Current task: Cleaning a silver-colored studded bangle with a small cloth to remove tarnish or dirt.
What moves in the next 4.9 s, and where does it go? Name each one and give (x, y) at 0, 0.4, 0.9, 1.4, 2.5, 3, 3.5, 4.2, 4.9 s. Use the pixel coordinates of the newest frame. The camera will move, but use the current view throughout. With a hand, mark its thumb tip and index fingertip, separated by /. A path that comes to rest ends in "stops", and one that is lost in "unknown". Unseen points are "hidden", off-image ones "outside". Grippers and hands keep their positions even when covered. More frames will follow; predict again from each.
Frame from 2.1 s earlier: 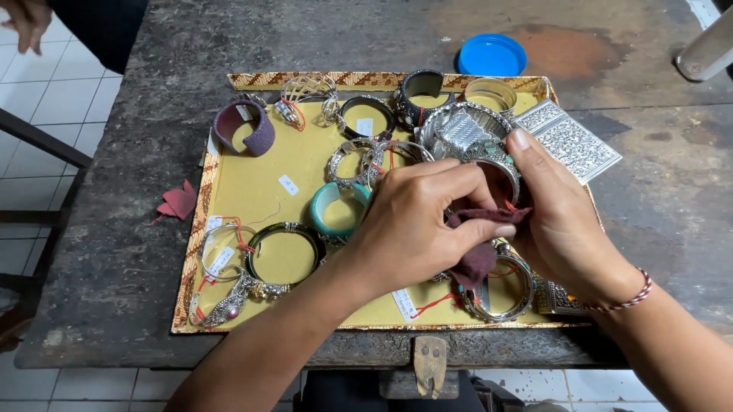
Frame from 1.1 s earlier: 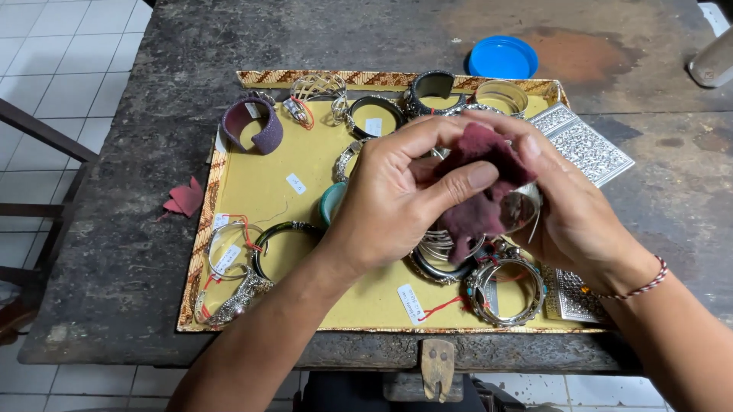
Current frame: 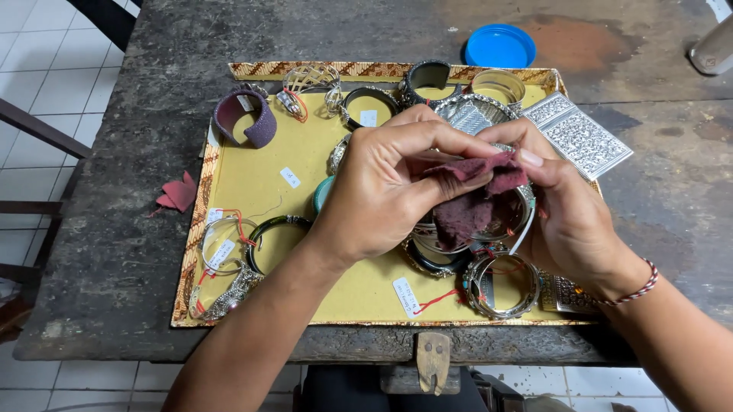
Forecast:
silver cuff bangle with turquoise studs: (504, 206) (485, 183) (494, 190) (478, 186) (526, 164) (525, 161) (485, 190) (480, 201) (485, 212)
small maroon polishing cloth: (472, 195) (496, 230) (483, 198) (489, 212) (513, 238) (501, 227) (512, 220) (503, 230) (510, 234)
left hand: (485, 173)/(494, 152) (492, 208)/(478, 168) (495, 185)/(489, 177) (503, 205)/(470, 192) (471, 202)/(481, 207) (475, 204)/(504, 200) (492, 193)/(519, 173) (493, 214)/(469, 180) (485, 206)/(477, 186)
right hand: (521, 156)/(480, 151) (503, 154)/(470, 152) (508, 171)/(477, 156) (501, 165)/(455, 169) (548, 123)/(498, 125) (548, 112)/(500, 121) (509, 152)/(484, 160) (489, 173)/(460, 173) (506, 222)/(486, 176)

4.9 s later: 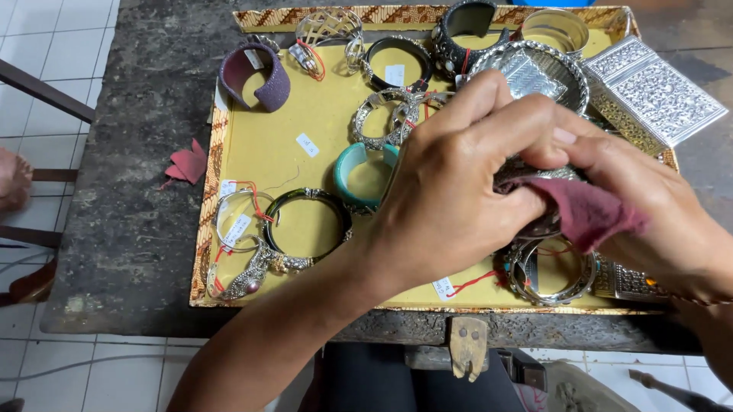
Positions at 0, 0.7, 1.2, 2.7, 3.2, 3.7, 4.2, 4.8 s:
silver cuff bangle with turquoise studs: (536, 183) (550, 181) (573, 182) (521, 151) (557, 126) (617, 130) (610, 131) (611, 140)
small maroon polishing cloth: (582, 213) (590, 218) (530, 181) (429, 72) (535, 118) (582, 126) (578, 135) (581, 139)
left hand: (548, 177)/(546, 153) (580, 172)/(564, 153) (472, 167)/(588, 126) (430, 53)/(401, 54) (490, 155)/(554, 108) (569, 143)/(555, 144) (564, 167)/(539, 188) (561, 160)/(541, 187)
right hand: (561, 195)/(542, 141) (567, 130)/(559, 169) (595, 119)/(537, 140) (573, 147)/(503, 123) (590, 128)/(522, 100) (672, 90)/(539, 109) (645, 85)/(556, 123) (664, 89)/(549, 146)

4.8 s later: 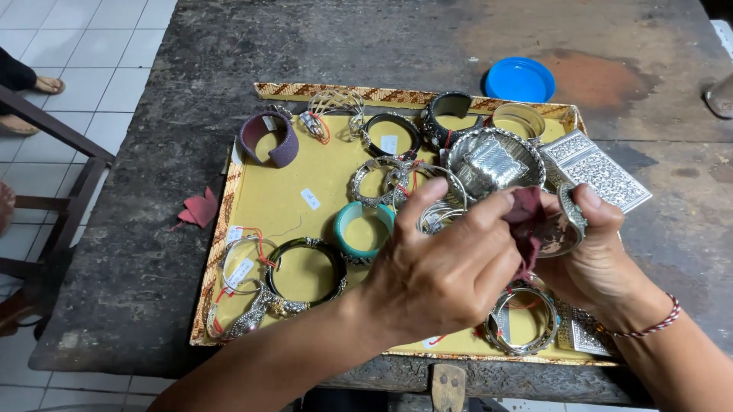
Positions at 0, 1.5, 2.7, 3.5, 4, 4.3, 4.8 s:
silver cuff bangle with turquoise studs: (555, 220) (535, 220) (529, 217) (524, 221) (519, 224) (533, 231) (529, 227)
small maroon polishing cloth: (525, 224) (529, 208) (523, 225) (513, 208) (472, 255) (515, 227) (505, 223)
left hand: (510, 241)/(498, 258) (514, 259)/(536, 227) (486, 266)/(516, 257) (483, 235)/(521, 223) (519, 271)/(499, 249) (520, 286)/(533, 254) (505, 262)/(532, 247)
right hand: (589, 186)/(510, 219) (578, 238)/(505, 185) (562, 235)/(505, 181) (564, 235)/(506, 182) (562, 227)/(487, 213) (569, 245)/(500, 207) (568, 244)/(506, 207)

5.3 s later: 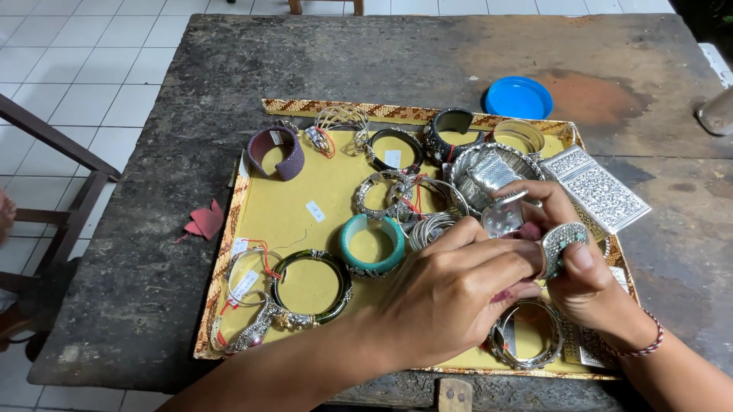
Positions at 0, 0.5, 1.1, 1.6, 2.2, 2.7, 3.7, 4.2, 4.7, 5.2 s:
silver cuff bangle with turquoise studs: (538, 233) (537, 245) (553, 266) (566, 274) (558, 270) (533, 246) (527, 240) (534, 240) (540, 257) (538, 260)
small maroon polishing cloth: (521, 243) (510, 290) (522, 311) (522, 322) (521, 319) (483, 230) (459, 209) (485, 240) (495, 255) (514, 272)
white price tag on red string: hidden hidden hidden hidden hidden (469, 262) (506, 280) (518, 274) (508, 303) hidden
left hand: (530, 281)/(539, 265) (544, 302)/(513, 297) (548, 320)/(564, 292) (525, 317)/(552, 296) (529, 305)/(533, 301) (525, 278)/(527, 248) (490, 223)/(496, 219) (486, 231)/(505, 200) (505, 238)/(509, 205) (520, 269)/(530, 237)
right hand: (567, 245)/(503, 199) (560, 242)/(501, 221) (580, 253)/(502, 255) (593, 244)/(505, 256) (570, 224)/(495, 252) (587, 236)/(536, 184) (523, 270)/(494, 190) (536, 257)/(506, 214) (545, 282)/(521, 216) (529, 287)/(505, 221)

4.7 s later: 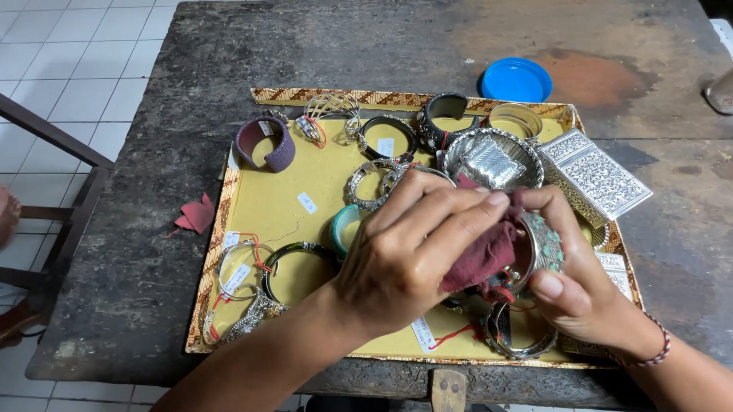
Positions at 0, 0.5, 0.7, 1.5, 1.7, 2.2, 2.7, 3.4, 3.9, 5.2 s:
silver cuff bangle with turquoise studs: (535, 246) (532, 250) (534, 244) (530, 235) (533, 240) (528, 240) (554, 163) (522, 179) (498, 197) (562, 167)
small maroon polishing cloth: (483, 246) (502, 264) (497, 245) (494, 251) (490, 248) (487, 259) (475, 300) (424, 233) (407, 199) (356, 164)
white price tag on red string: (502, 294) hidden hidden hidden hidden hidden (486, 313) (483, 246) (465, 198) (504, 195)
left hand: (493, 229)/(498, 194) (508, 261)/(520, 226) (493, 235)/(505, 203) (524, 252)/(524, 201) (509, 235)/(516, 199) (507, 231)/(515, 203) (449, 282)/(468, 297) (476, 244)/(473, 241) (461, 199)/(453, 198) (390, 152)/(388, 154)
right hand: (538, 272)/(516, 205) (521, 278)/(499, 209) (527, 277)/(513, 204) (526, 253)/(503, 201) (539, 258)/(505, 212) (522, 263)/(498, 212) (575, 195)/(562, 110) (524, 227)/(527, 130) (551, 216)/(500, 183) (523, 218)/(584, 172)

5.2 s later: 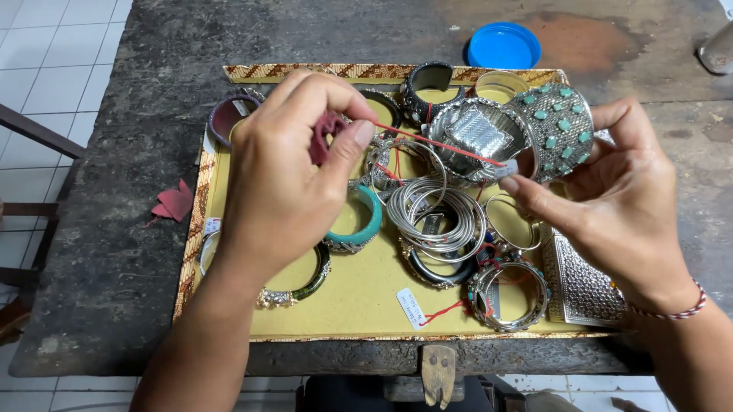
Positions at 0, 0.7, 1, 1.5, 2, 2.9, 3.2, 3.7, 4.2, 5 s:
silver cuff bangle with turquoise studs: (547, 133) (498, 171) (485, 190) (481, 203) (488, 190) (497, 189) (486, 202) (484, 231) (472, 232) (486, 224)
small maroon polishing cloth: (328, 137) (406, 194) (415, 203) (412, 202) (404, 192) (400, 207) (415, 214) (434, 238) (422, 228) (423, 234)
white price tag on red string: (487, 165) (468, 194) hidden hidden hidden (459, 245) (500, 215) (489, 202) (482, 220) (491, 210)
left hand: (364, 123)/(361, 125) (458, 197)/(474, 176) (472, 213)/(487, 202) (468, 223)/(460, 212) (461, 206)/(455, 193) (434, 230)/(484, 225) (484, 213)/(497, 200) (469, 200)/(473, 203) (468, 195)/(467, 202) (506, 231)/(473, 207)
right hand: (509, 189)/(571, 138) (550, 188)/(508, 172) (519, 207)/(489, 176) (501, 216)/(494, 191) (531, 170)/(530, 155) (542, 157)/(540, 150) (524, 175)/(527, 171) (520, 189)/(522, 187) (517, 210)/(512, 167) (523, 196)/(522, 192)

